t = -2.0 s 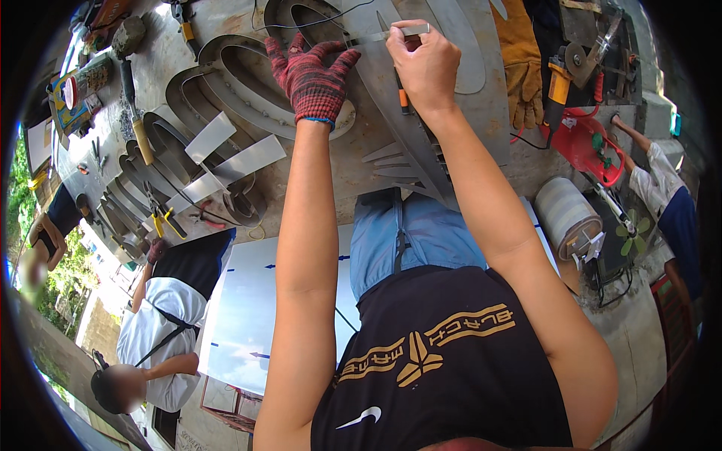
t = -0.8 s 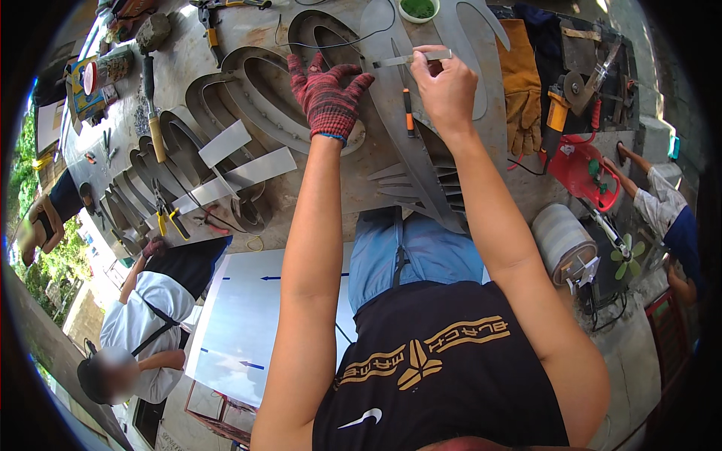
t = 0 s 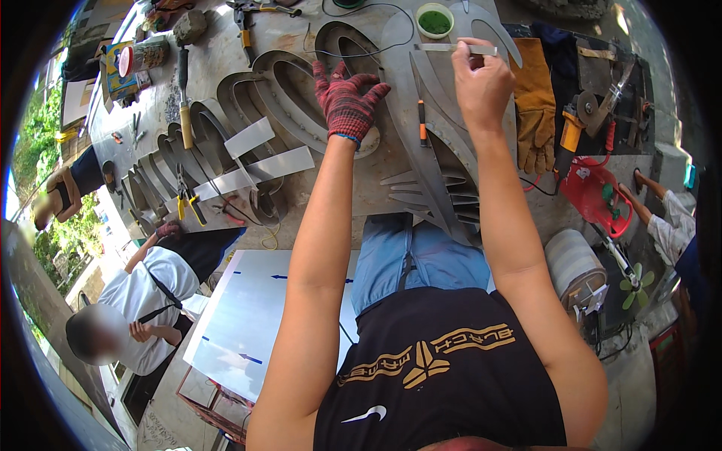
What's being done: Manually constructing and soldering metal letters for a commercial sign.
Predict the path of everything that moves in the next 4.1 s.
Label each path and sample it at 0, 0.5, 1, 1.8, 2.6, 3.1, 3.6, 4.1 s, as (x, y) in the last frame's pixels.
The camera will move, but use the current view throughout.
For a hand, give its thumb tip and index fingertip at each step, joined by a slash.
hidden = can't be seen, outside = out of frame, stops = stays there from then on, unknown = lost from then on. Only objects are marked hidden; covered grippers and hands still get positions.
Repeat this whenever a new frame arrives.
thin metal flux applicator strip: (455, 47) (483, 18) (432, 12) hidden hidden hidden hidden (470, 24)
small bunch of solder bits: hidden hidden hidden hidden (190, 99) (157, 98) (357, 18) (484, 90)
left hand: (385, 89)/(372, 77) (400, 89)/(388, 79) (412, 87)/(399, 76) (398, 66)/(398, 52) (391, 64)/(393, 50) (423, 85)/(407, 71) (403, 90)/(392, 81) (393, 90)/(381, 81)
right hand: (459, 45)/(461, 47) (483, 10)/(489, 12) (396, 9)/outside (189, 96)/(186, 95) (188, 97)/(189, 93) (154, 101)/(159, 94) (352, 21)/(366, 20) (482, 92)/(485, 86)

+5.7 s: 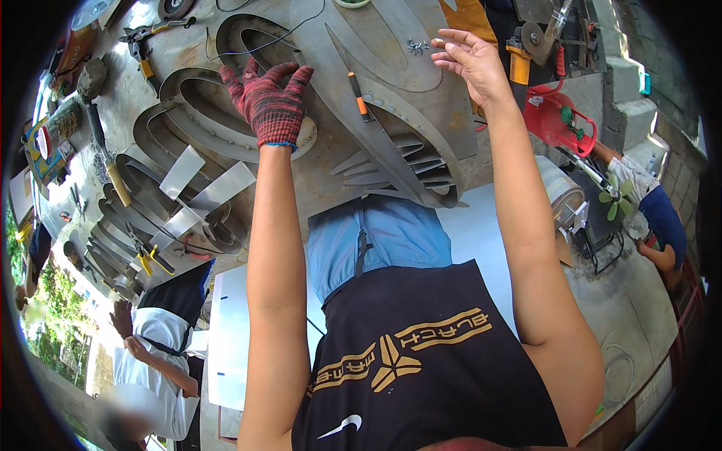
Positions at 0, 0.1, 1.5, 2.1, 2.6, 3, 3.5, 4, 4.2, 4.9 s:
single small solder piece: hidden hidden hidden hidden (428, 49) (427, 49) (391, 57) (329, 57) (329, 55) (321, 55)
right hand: (446, 42)/(440, 32) (445, 43)/(439, 32) (434, 53)/(429, 46) (438, 55)/(436, 44) (431, 50)/(435, 45) (432, 51)/(437, 46) (393, 61)/(397, 59) (331, 57)/(337, 54) stops

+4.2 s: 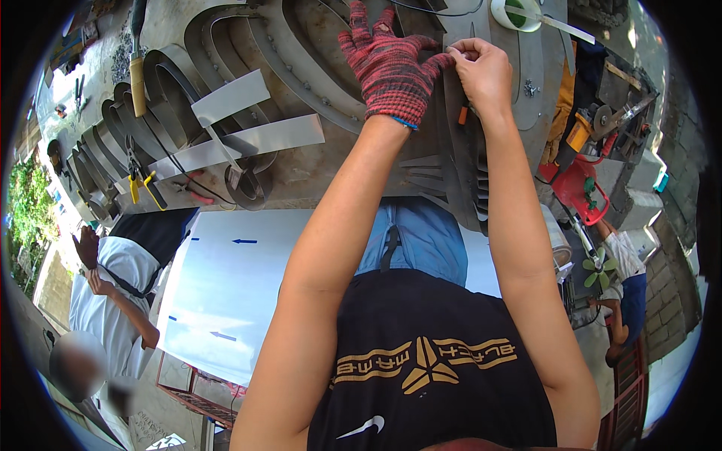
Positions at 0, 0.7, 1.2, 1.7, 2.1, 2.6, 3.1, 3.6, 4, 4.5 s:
orange and black handled file: (464, 112) (464, 112) (464, 112) (529, 76) (522, 106) (512, 114) stops
soldering iron with wooden stick handle: (627, 114) (627, 114) (627, 114) (627, 114) (627, 114) (627, 114) (627, 114) (627, 114) (633, 115) (669, 178)
left hand: (448, 61)/(429, 37) (439, 62)/(422, 40) (435, 58)/(415, 39) (432, 56)/(413, 38) (420, 58)/(404, 38) (412, 50)/(394, 33) (395, 48)/(375, 32) (380, 51)/(368, 35) (382, 56)/(370, 39) (413, 56)/(397, 38)
right hand: (451, 50)/(455, 51) (456, 52)/(450, 49) (469, 61)/(478, 56) (520, 59)/(524, 62) (509, 98)/(516, 93) (594, 156)/(593, 153) (598, 142)/(600, 141) (611, 113)/(615, 118) (606, 111)/(608, 116) (634, 170)/(630, 163)

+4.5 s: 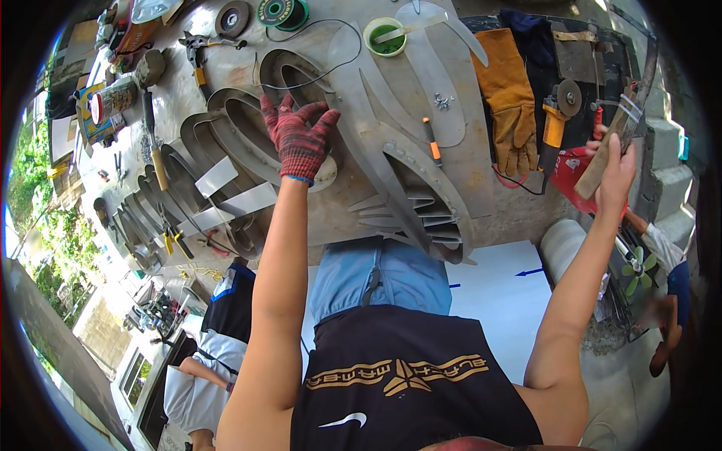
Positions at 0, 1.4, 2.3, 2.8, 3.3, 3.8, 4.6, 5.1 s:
soldering iron with wooden stick handle: (630, 110) (374, 179) (370, 181) (370, 181) (375, 179) (378, 181) (377, 179) (500, 197)
right hand: (613, 135)/(607, 131) (388, 223)/(400, 208) (382, 221)/(392, 205) (378, 224)/(389, 208) (386, 220)/(397, 205) (389, 224)/(400, 209) (386, 219)/(397, 204) (498, 209)/(503, 194)

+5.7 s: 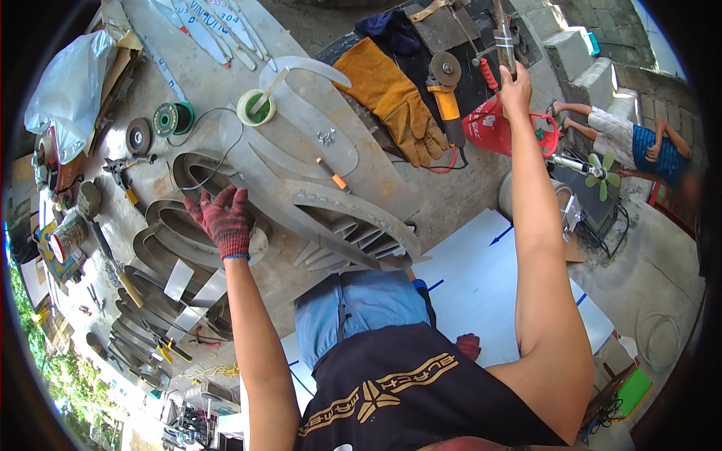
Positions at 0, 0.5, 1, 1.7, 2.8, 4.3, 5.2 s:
soldering iron with wooden stick handle: (503, 39) (466, 15) (462, 20) (461, 24) (456, 29) (457, 30) (454, 39)
left hand: (244, 192)/(229, 188) (241, 203)/(225, 199) stops
right hand: (501, 64)/(513, 61) (466, 35)/(473, 30) (461, 42)/(469, 36) (460, 45)/(469, 39) (455, 48)/(466, 42) (453, 50)/(464, 44) (356, 213)/(350, 202)

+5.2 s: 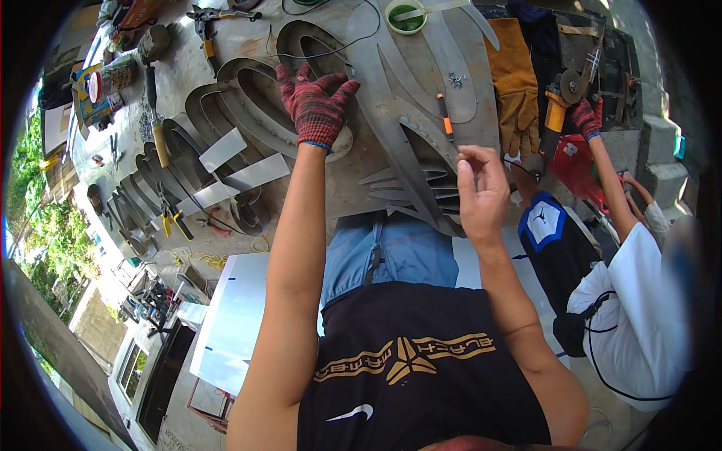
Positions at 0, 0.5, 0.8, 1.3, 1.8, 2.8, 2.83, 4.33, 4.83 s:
left hand: (355, 87)/(340, 76) (362, 89)/(344, 72) (360, 172)/(351, 154) (390, 155)/(378, 142) (397, 145)/(383, 131) (385, 139)/(378, 129) (386, 139)/(378, 129) (386, 132)/(383, 129) (386, 131)/(382, 128)
right hand: (463, 162)/(464, 149) (416, 189)/(416, 166) (413, 194)/(419, 170) (417, 190)/(418, 170) (413, 192)/(410, 172) stops

